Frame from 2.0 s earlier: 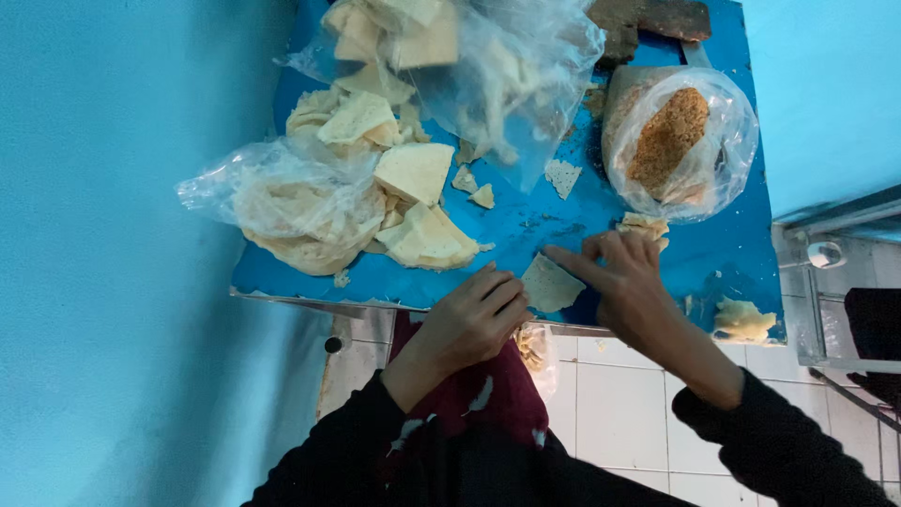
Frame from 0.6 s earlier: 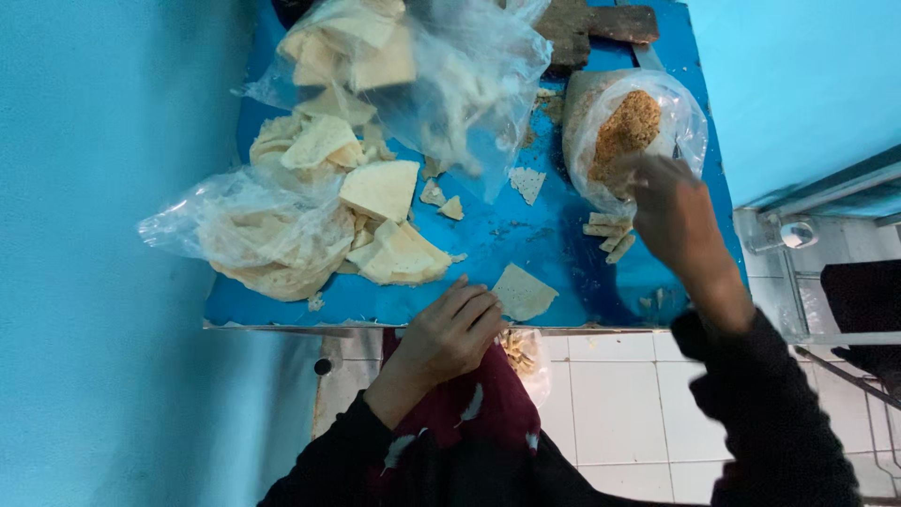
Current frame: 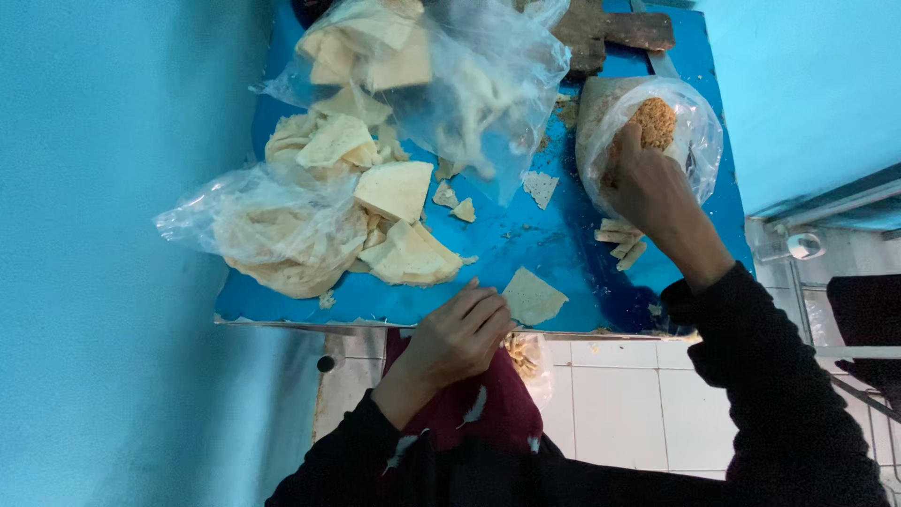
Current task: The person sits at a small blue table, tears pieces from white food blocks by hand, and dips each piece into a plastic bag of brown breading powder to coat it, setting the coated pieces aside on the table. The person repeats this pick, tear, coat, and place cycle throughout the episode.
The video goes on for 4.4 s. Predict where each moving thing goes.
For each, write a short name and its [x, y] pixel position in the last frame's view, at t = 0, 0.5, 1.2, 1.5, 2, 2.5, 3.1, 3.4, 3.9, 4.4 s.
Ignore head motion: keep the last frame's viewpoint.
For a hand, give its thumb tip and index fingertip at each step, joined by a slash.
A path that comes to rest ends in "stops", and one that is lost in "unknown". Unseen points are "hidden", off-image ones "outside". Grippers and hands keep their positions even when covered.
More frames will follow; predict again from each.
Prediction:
left hand: [510, 326]/[505, 310] [509, 320]/[503, 310] [508, 311]/[489, 297] [503, 309]/[487, 301] [517, 309]/[503, 306] [522, 326]/[522, 308] [514, 303]/[522, 288] [515, 323]/[525, 305] [520, 283]/[509, 252] [522, 294]/[522, 284]
right hand: [597, 170]/[622, 129] [597, 161]/[617, 123] [546, 282]/[555, 247] [584, 326]/[547, 293] [569, 304]/[576, 259] [562, 312]/[560, 262] [539, 296]/[532, 221] [549, 317]/[551, 267] [538, 289]/[529, 227] [541, 293]/[530, 244]

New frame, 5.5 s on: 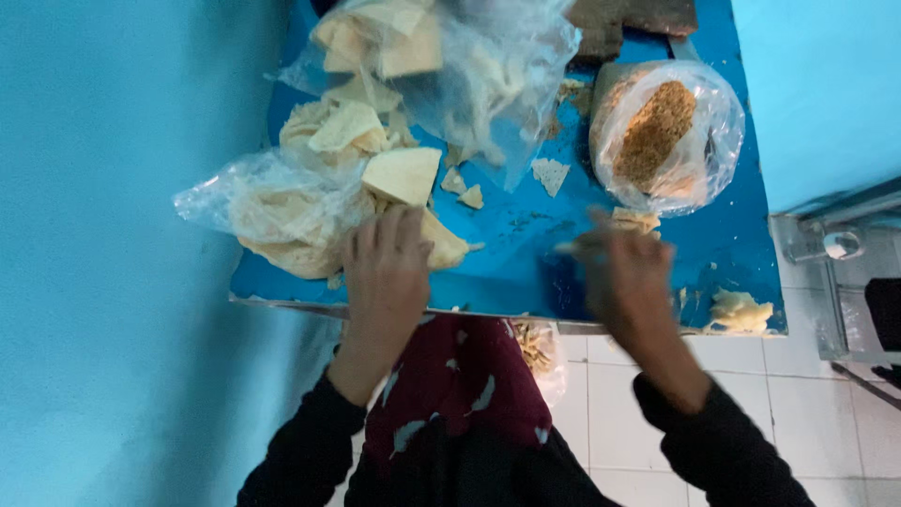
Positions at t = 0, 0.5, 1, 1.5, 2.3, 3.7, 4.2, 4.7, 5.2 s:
thin pastry wrapper: [567, 248] [647, 240] stops
thin pastry wrapper: hidden [441, 241] [564, 264] [562, 280] [562, 280] [553, 276] [558, 279] [558, 270] [556, 268]
left hand: [428, 248]/[417, 215] [433, 230]/[428, 222] [539, 260]/[532, 233] [533, 304]/[534, 291] [542, 309]/[543, 287] [523, 283]/[510, 280] [539, 284]/[532, 279] [537, 296]/[541, 288] [539, 293]/[542, 283]
right hand: [578, 257]/[583, 227] [490, 271]/[508, 212] [591, 272]/[619, 211] [727, 350]/[694, 330] [671, 211]/[643, 186] [617, 315]/[587, 271] [594, 291]/[600, 241] [565, 312]/[575, 248] [569, 288]/[577, 235]

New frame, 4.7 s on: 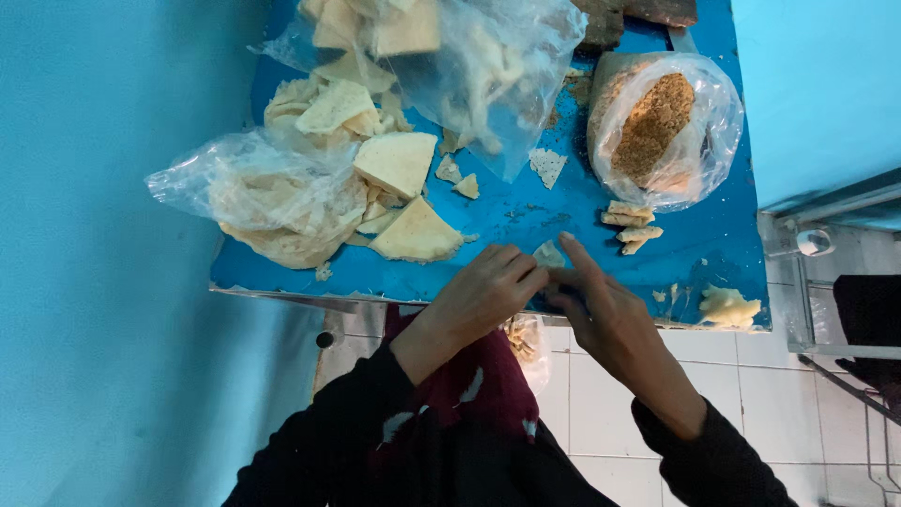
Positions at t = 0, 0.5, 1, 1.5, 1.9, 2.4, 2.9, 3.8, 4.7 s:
thin pastry wrapper: [549, 262] [548, 260] [543, 260] [545, 266] [549, 263] [551, 257] [554, 238] [591, 248] [591, 248]
thin pastry wrapper: hidden hidden hidden hidden hidden hidden hidden [404, 224] [535, 291]
left hand: [527, 287]/[531, 280] [529, 284]/[532, 275] [537, 253]/[527, 239] [527, 264]/[532, 265] [528, 285]/[534, 270] [543, 296]/[533, 262] [423, 231]/[410, 192] [418, 241]/[395, 204] [517, 273]/[521, 242]
right hand: [555, 304]/[568, 240] [560, 280]/[570, 227] [559, 263]/[569, 198] [563, 270]/[561, 217] [564, 281]/[567, 231] [579, 297]/[566, 251] [570, 244]/[581, 197] [423, 240]/[431, 194] [550, 264]/[574, 231]

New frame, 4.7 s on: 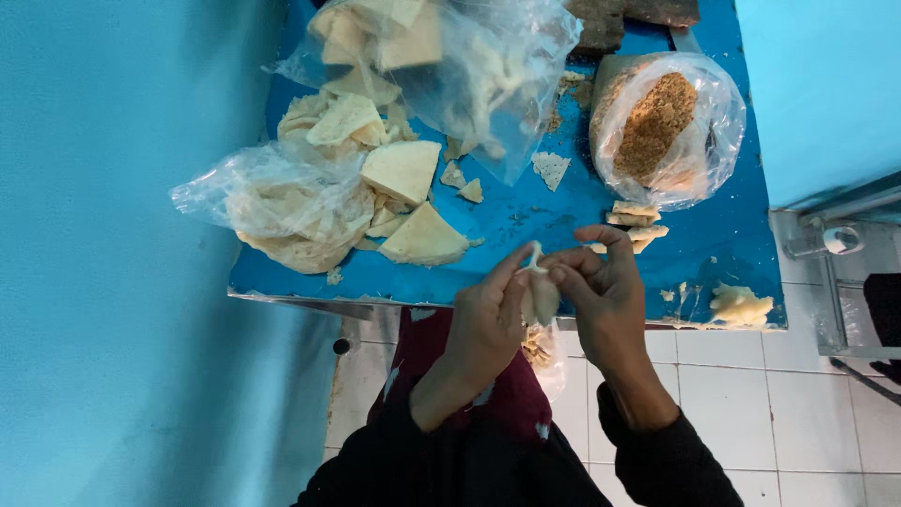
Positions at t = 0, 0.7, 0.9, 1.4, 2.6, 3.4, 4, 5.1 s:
thin pastry wrapper: [597, 248] [597, 248] [597, 248] [599, 246] [656, 258] stops
thin pastry wrapper: [542, 292] [566, 292] [596, 221] [545, 267] stops
left hand: [525, 275]/[529, 245] [442, 227]/[440, 214] [416, 227]/[408, 193] [517, 298]/[527, 285] [503, 303]/[516, 287] [521, 315]/[531, 294] stops
right hand: [559, 266]/[581, 232] [581, 274]/[582, 242] [607, 243]/[643, 205] [617, 252]/[633, 204] [710, 356]/[677, 322] [603, 270]/[554, 251] [593, 274]/[580, 258] [627, 153]/[642, 113]

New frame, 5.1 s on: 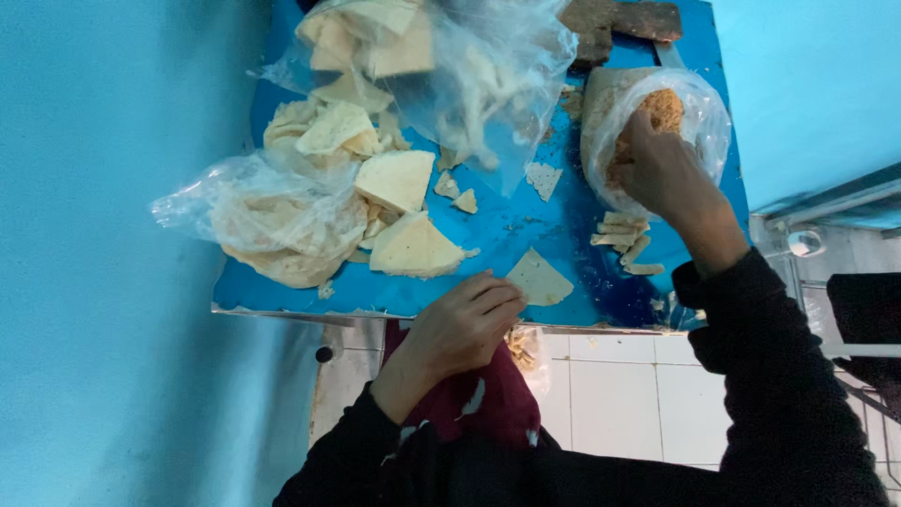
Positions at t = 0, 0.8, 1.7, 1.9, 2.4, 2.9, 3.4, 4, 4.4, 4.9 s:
thin pastry wrapper: [538, 280] [538, 280] [537, 280] [540, 280] [533, 272] [531, 268] [534, 273] [537, 281] [533, 274] [647, 226]
left hand: [511, 322]/[521, 305] [502, 293]/[484, 282] [512, 291]/[501, 285] [515, 302]/[519, 282] [514, 299]/[522, 289] [518, 297]/[523, 282] [522, 261]/[515, 265] [513, 289]/[515, 283] [537, 316]/[520, 255] [402, 243]/[398, 225]
right hand: [614, 163]/[629, 124] [568, 250]/[587, 217] [571, 289]/[579, 240] [578, 291]/[584, 236] [558, 316]/[561, 258] [548, 276]/[536, 220] [544, 271]/[535, 203] [554, 283]/[545, 235] [574, 319]/[550, 266] [653, 234]/[661, 199]

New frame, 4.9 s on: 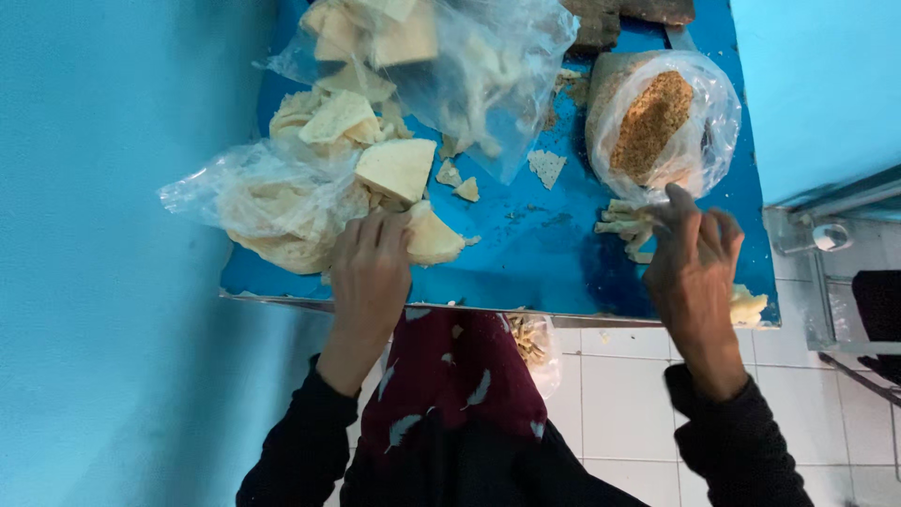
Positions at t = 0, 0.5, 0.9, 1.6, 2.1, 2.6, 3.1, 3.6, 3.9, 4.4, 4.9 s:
thin pastry wrapper: [653, 214] [635, 241] stops
thin pastry wrapper: hidden [467, 229] [545, 276] [545, 276] [545, 276] [545, 276] [547, 267] [536, 261] [536, 261] [525, 258] [539, 260]
small perforated white wrapper scrap: [546, 168] [546, 168] [546, 168] [546, 168] [546, 168] [546, 168] [546, 168] [546, 168] [549, 170] [521, 267] [529, 274]
left hand: [408, 233]/[403, 215] [459, 233]/[449, 226] [508, 275]/[511, 240] [530, 302]/[532, 285] [538, 324]/[552, 297] [542, 326]/[553, 302] [531, 253]/[521, 247] [515, 283]/[511, 272] [520, 288]/[516, 283] [505, 278]/[508, 258] [508, 287]/[514, 275]
right hand: [661, 224]/[669, 187] [485, 258]/[519, 180] [613, 271]/[641, 213] [646, 312]/[612, 290] [597, 284]/[560, 261] [607, 272]/[570, 245] [586, 279]/[589, 230] [580, 213]/[586, 163] [565, 175]/[570, 130] [535, 282]/[536, 242] [668, 161]/[687, 121]

